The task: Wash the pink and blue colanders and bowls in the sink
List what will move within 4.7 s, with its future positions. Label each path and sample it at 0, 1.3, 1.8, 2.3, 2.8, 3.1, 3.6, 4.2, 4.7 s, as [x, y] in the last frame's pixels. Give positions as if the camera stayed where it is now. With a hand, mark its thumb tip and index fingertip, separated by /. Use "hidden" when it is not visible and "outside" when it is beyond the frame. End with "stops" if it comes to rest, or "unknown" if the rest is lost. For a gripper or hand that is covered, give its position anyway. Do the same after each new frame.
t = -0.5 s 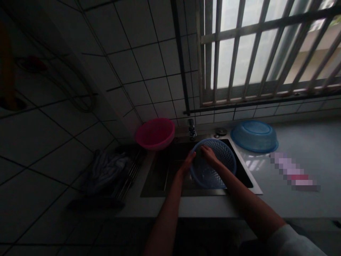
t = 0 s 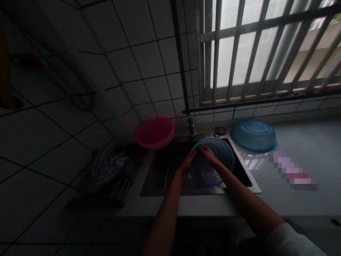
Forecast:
dark green scrubbing sponge: [199, 152] [193, 156] [194, 156] [193, 158] [196, 155] [190, 162] [191, 164] [200, 152] [203, 148]
right hand: [198, 149]/[197, 152] [195, 152]/[195, 155] [195, 152]/[194, 155] [192, 156]/[192, 159] [196, 151]/[196, 154] [191, 159]/[192, 162] [190, 161]/[191, 163] [198, 149]/[198, 151] [202, 145]/[200, 148]

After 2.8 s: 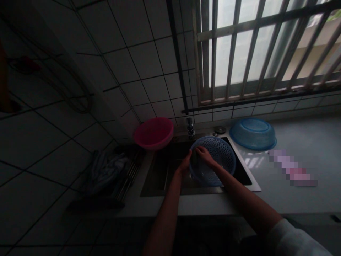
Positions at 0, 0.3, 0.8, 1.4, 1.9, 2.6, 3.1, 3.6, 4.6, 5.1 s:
dark green scrubbing sponge: [195, 154] [190, 161] [190, 163] [199, 151] [202, 147] [191, 162] [191, 160] [194, 155] [202, 148] [198, 151]
right hand: [195, 151]/[195, 153] [190, 159]/[191, 162] [190, 160]/[190, 163] [198, 148]/[197, 151] [201, 145]/[199, 147] [190, 159]/[191, 161] [192, 156]/[191, 159] [195, 151]/[195, 155] [201, 144]/[200, 147] [196, 149]/[194, 152]

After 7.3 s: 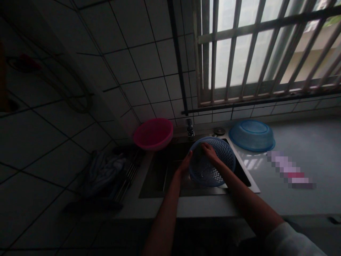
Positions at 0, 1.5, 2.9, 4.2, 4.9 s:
dark green scrubbing sponge: [200, 149] [189, 164] [190, 162] [189, 164] [197, 152]
right hand: [198, 147]/[196, 150] [189, 160]/[189, 162] [190, 158]/[190, 161] [189, 160]/[190, 164] [197, 149]/[196, 152]

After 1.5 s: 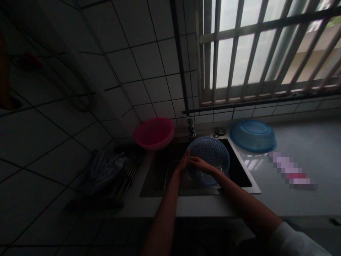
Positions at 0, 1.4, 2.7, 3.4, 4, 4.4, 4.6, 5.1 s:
dark green scrubbing sponge: [190, 163] [190, 161] [190, 163] [198, 151] [192, 159] [194, 156] [195, 154] [199, 151]
right hand: [190, 159]/[189, 161] [190, 157]/[190, 160] [190, 160]/[190, 163] [198, 148]/[197, 151] [193, 155]/[192, 158] [194, 152]/[194, 155] [197, 149]/[196, 153] [199, 147]/[198, 150]

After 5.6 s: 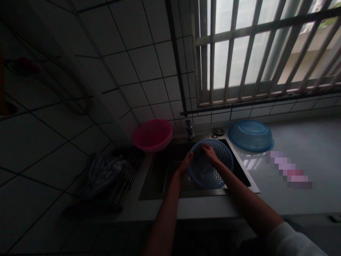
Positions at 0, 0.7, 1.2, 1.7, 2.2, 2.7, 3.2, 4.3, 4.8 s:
dark green scrubbing sponge: [200, 151] [191, 164] [189, 165] [188, 166] [190, 163] [193, 157] [196, 153] [189, 164] [188, 166]
right hand: [199, 147]/[198, 151] [191, 160]/[192, 163] [190, 161]/[191, 163] [188, 162]/[188, 165] [190, 158]/[190, 161] [192, 155]/[193, 158] [195, 151]/[194, 154] [189, 159]/[189, 162] [188, 160]/[188, 163]

